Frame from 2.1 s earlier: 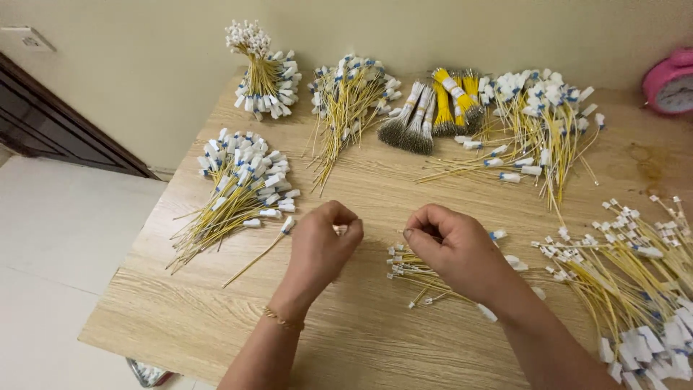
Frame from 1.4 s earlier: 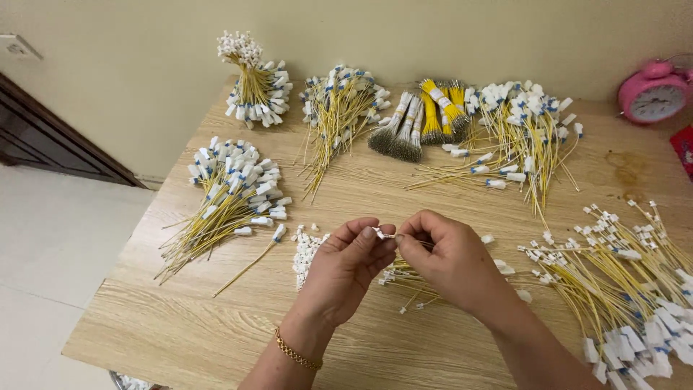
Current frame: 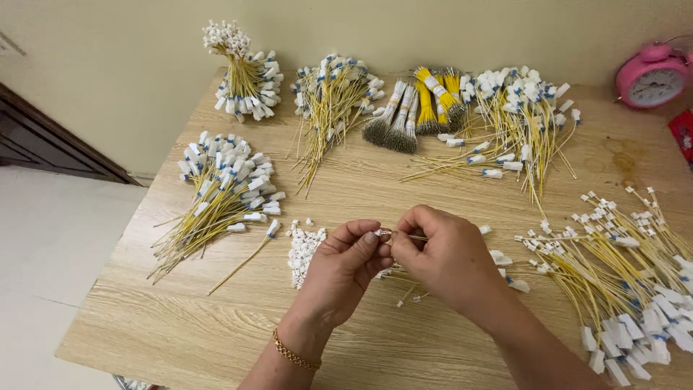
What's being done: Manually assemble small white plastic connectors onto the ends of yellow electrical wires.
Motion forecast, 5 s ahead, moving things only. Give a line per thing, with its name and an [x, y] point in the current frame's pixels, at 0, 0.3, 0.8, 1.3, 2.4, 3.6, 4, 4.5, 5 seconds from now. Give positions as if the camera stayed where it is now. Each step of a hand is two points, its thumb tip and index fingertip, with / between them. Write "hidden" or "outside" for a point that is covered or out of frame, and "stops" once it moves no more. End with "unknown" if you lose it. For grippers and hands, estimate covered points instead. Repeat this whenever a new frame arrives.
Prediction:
yellow wire with white and blue plug: hidden hidden hidden hidden [442, 192] [441, 230] [425, 239] [411, 241] [413, 235]
small white plastic connector: [379, 232] [381, 235] [382, 235] [396, 234] hidden hidden hidden hidden hidden
left hand: [369, 237]/[375, 227] [373, 240]/[378, 231] [377, 238]/[381, 231] [389, 240]/[394, 235] [405, 222]/[399, 196] [380, 252]/[384, 260] [386, 251]/[385, 260] [372, 239]/[385, 239] [373, 238]/[380, 233]
right hand: [398, 245]/[402, 243] [398, 247]/[402, 249] [397, 246]/[397, 247] [407, 242]/[404, 245] [451, 196]/[448, 179] [509, 228]/[508, 206] [454, 248]/[455, 229] [393, 246]/[394, 243] [396, 241]/[392, 241]

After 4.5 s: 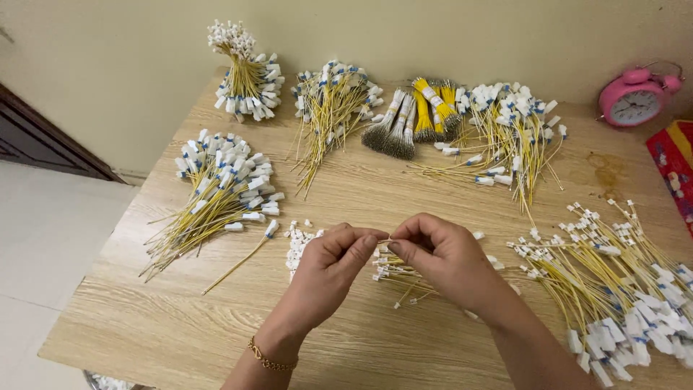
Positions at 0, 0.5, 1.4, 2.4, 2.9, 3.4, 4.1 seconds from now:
left hand: [375, 241]/[387, 241] [375, 240]/[381, 235] [346, 234]/[353, 224] [369, 243]/[378, 233] [373, 247]/[377, 236] [375, 250]/[379, 239] [381, 252]/[384, 246]
right hand: [394, 249]/[394, 246] [396, 244]/[393, 244] [400, 239]/[395, 242] [401, 248]/[395, 252] [401, 249]/[396, 255] [401, 252]/[398, 256] [397, 255]/[397, 261]

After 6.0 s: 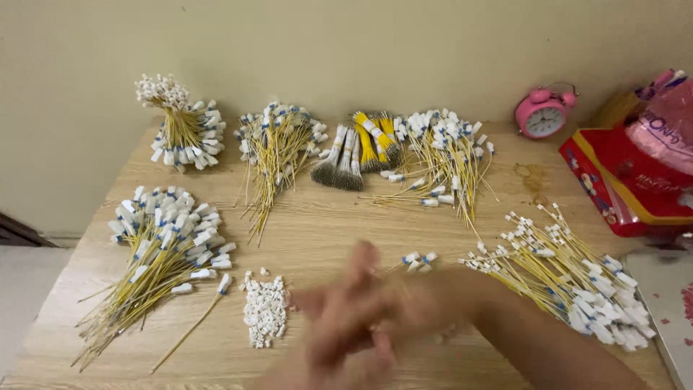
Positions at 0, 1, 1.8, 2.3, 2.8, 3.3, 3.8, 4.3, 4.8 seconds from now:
yellow wire with white and blue plug: hidden [385, 253] [353, 281] [350, 289] [357, 281] [365, 289] [366, 293] [365, 288] [365, 297]
right hand: [337, 297]/[295, 271] [386, 260]/[380, 246] [339, 288]/[332, 287] [333, 296]/[330, 295] [344, 289]/[339, 286] [348, 298]/[342, 295] [338, 300]/[335, 300] [345, 298]/[344, 295] [343, 307]/[342, 307]

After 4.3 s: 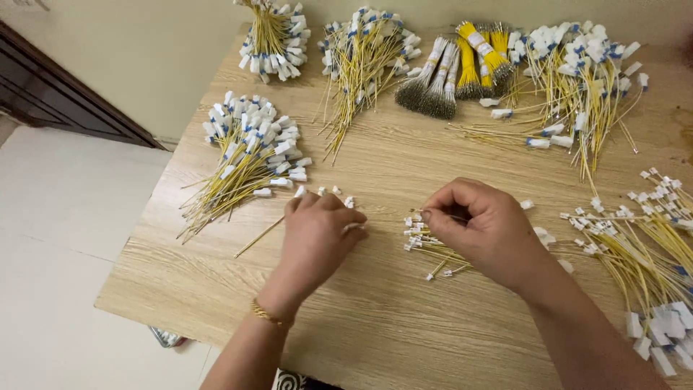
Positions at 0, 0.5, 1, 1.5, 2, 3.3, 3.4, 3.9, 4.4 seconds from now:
yellow wire with white and blue plug: [453, 217] [452, 225] [450, 231] [448, 234] [452, 236] [452, 236] [452, 237] [466, 234] hidden
small white plastic connector: hidden [388, 217] [403, 227] [404, 229] [410, 231] [414, 229] [417, 232] [439, 225] hidden
left hand: [362, 231]/[362, 222] [385, 228]/[386, 216] [403, 232]/[403, 219] [398, 233]/[401, 221] [403, 237]/[408, 229] [408, 238]/[411, 230] [410, 239]/[414, 231] [427, 235]/[434, 228] [416, 239]/[418, 217]
right hand: [429, 223]/[428, 220] [426, 230]/[424, 231] [423, 238]/[425, 240] [423, 239]/[427, 245] [429, 241]/[435, 246] [427, 242]/[430, 243] [428, 241]/[431, 241] [457, 224]/[453, 229] [531, 146]/[532, 149]

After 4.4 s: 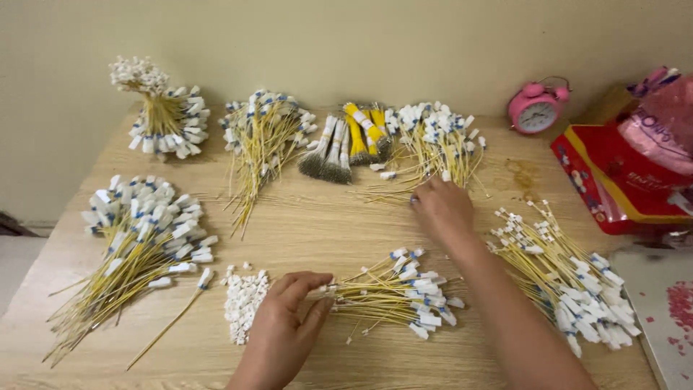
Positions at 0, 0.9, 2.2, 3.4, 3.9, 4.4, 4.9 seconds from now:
yellow wire with white and blue plug: [398, 197] [348, 288] [342, 287] [352, 282] [352, 281] [359, 281] [358, 282]
left hand: [328, 304]/[328, 281] [317, 300]/[322, 300] [296, 297]/[301, 290] [249, 277]/[246, 277] [283, 272]/[294, 253] [303, 285]/[311, 272] [308, 291]/[313, 275]
right hand: [415, 199]/[417, 201] [347, 300]/[340, 277] [321, 297]/[316, 294] [328, 290]/[325, 292] [334, 289]/[329, 292] [340, 288]/[336, 294] [339, 296]/[339, 300]

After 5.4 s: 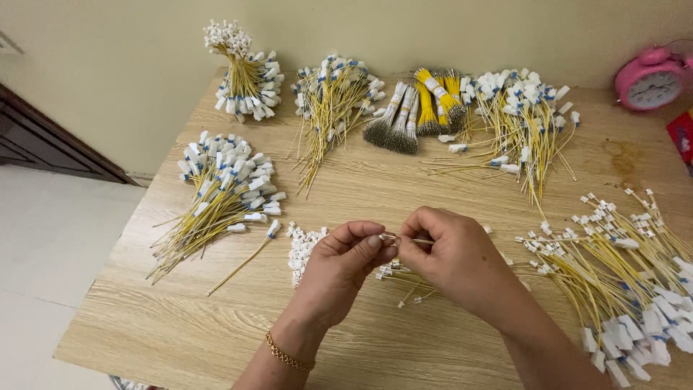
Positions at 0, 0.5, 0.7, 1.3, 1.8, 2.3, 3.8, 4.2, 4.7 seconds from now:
small white plastic connector: [382, 236] [386, 238] [384, 237] [388, 243] [395, 240] [405, 242] hidden hidden hidden
left hand: [375, 242]/[380, 232] [379, 243]/[385, 237] [379, 244]/[383, 236] [384, 246]/[388, 241] [386, 241]/[390, 234] [394, 246]/[399, 242] [386, 254]/[387, 259] [384, 256]/[383, 255] [377, 249]/[380, 243]
right hand: [399, 250]/[405, 251] [402, 248]/[404, 252] [401, 247]/[401, 249] [400, 248]/[399, 252] [406, 244]/[405, 251] [420, 236]/[419, 240] [430, 253]/[429, 237] [399, 251]/[394, 250] [407, 249]/[400, 251]

